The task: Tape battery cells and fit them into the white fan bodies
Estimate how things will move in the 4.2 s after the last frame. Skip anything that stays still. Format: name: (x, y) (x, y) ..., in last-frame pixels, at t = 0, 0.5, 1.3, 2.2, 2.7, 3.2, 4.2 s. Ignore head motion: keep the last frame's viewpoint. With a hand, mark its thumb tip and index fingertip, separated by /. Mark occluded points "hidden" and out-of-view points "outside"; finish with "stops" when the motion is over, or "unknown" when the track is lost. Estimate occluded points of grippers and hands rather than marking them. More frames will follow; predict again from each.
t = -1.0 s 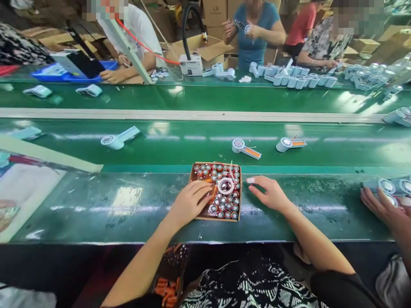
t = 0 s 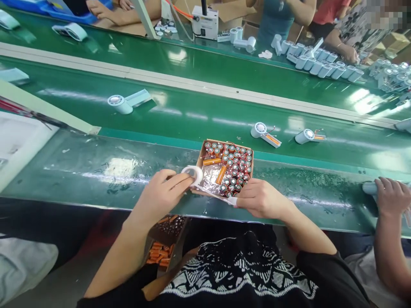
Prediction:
small white tape roll: (191, 175) (173, 190) (228, 198) (239, 203) (250, 201) (242, 173) (241, 171)
white fan body: (128, 102) (128, 102) (128, 102) (128, 102) (128, 102) (128, 102) (232, 120)
orange battery cell: (212, 161) (222, 168) (241, 181) (249, 194) (267, 184) (317, 166) hidden
left hand: (185, 184)/(194, 181) (168, 196)/(178, 196) (222, 205)/(230, 203) (229, 205)/(235, 209) (246, 204)/(248, 207) (242, 186)/(246, 182) (219, 122)/(222, 123)
right hand: (237, 204)/(233, 210) (207, 165)/(207, 169) (246, 192)/(251, 188) (253, 205)/(248, 187) (259, 192)/(258, 180) (305, 167)/(322, 156) unknown

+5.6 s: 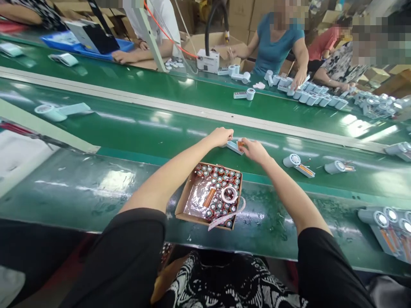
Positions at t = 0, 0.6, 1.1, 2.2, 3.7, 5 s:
small white tape roll: (229, 195) (229, 195) (229, 195) (146, 202) (221, 233) (152, 261)
white fan body: (232, 145) (235, 147) (241, 151) (257, 151) stops
orange battery cell: (240, 144) (240, 150) (246, 153) (268, 154) stops
orange battery cell: (209, 198) (209, 198) (209, 198) (209, 198) (230, 222) (282, 192)
left hand: (229, 140)/(230, 140) (232, 141)/(234, 141) (236, 148)/(239, 141) (142, 214)/(157, 215) (214, 236)/(217, 237) (160, 263)/(161, 266)
right hand: (241, 148)/(239, 144) (243, 149)/(242, 148) (252, 152)/(251, 153) (204, 239)/(206, 233) (236, 239)/(234, 237) (279, 195)/(285, 183)

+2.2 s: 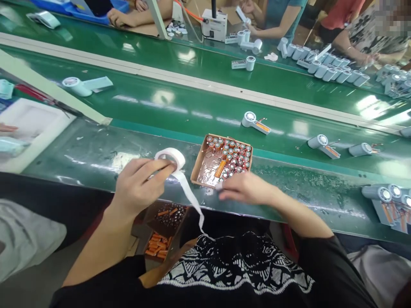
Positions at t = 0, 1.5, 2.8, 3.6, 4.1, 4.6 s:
small white tape roll: (170, 161) (233, 197) (171, 221) hidden hidden hidden
white fan body: (85, 86) (85, 86) (85, 86) (85, 86) (128, 82) (225, 109)
orange battery cell: (220, 168) (243, 188) (293, 163) (282, 172) hidden hidden
left hand: (165, 173)/(183, 168) (228, 199)/(230, 200) (178, 223)/(179, 225) (134, 193)/(139, 189) (136, 89)/(134, 89) (216, 112)/(215, 113)
right hand: (219, 200)/(221, 196) (248, 201)/(247, 199) (291, 165)/(297, 154) (278, 170)/(285, 165) unknown

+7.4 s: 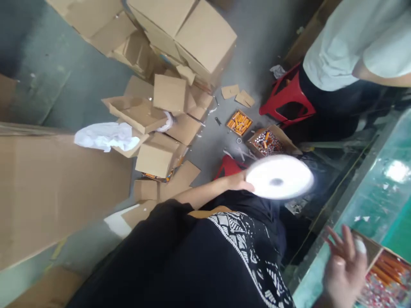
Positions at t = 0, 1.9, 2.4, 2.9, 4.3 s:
large white tape roll: (279, 177) hidden hidden (316, 243) (345, 262)

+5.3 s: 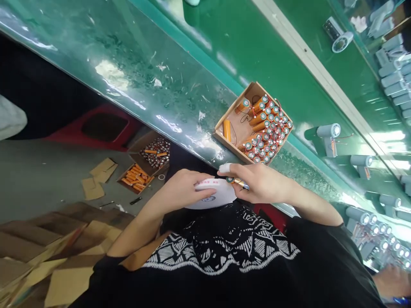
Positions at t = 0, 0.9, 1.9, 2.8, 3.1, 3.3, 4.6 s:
large white tape roll: (211, 193) (212, 196) (214, 200) (151, 94) stops
white fan body: hidden hidden hidden (216, 21) (241, 53) (257, 82) (283, 102)
orange battery cell: (236, 181) (233, 183) (246, 179) (301, 166) (300, 163) (300, 162) hidden
left hand: (214, 188)/(213, 186) (215, 192)/(212, 191) (211, 200)/(215, 197) (230, 25)/(226, 10) (249, 48)/(249, 46) (262, 69)/(262, 73) (294, 86)/(290, 81)
right hand: (234, 185)/(216, 173) (231, 191)/(226, 185) (254, 182)/(256, 168) (298, 166)/(306, 164) unknown

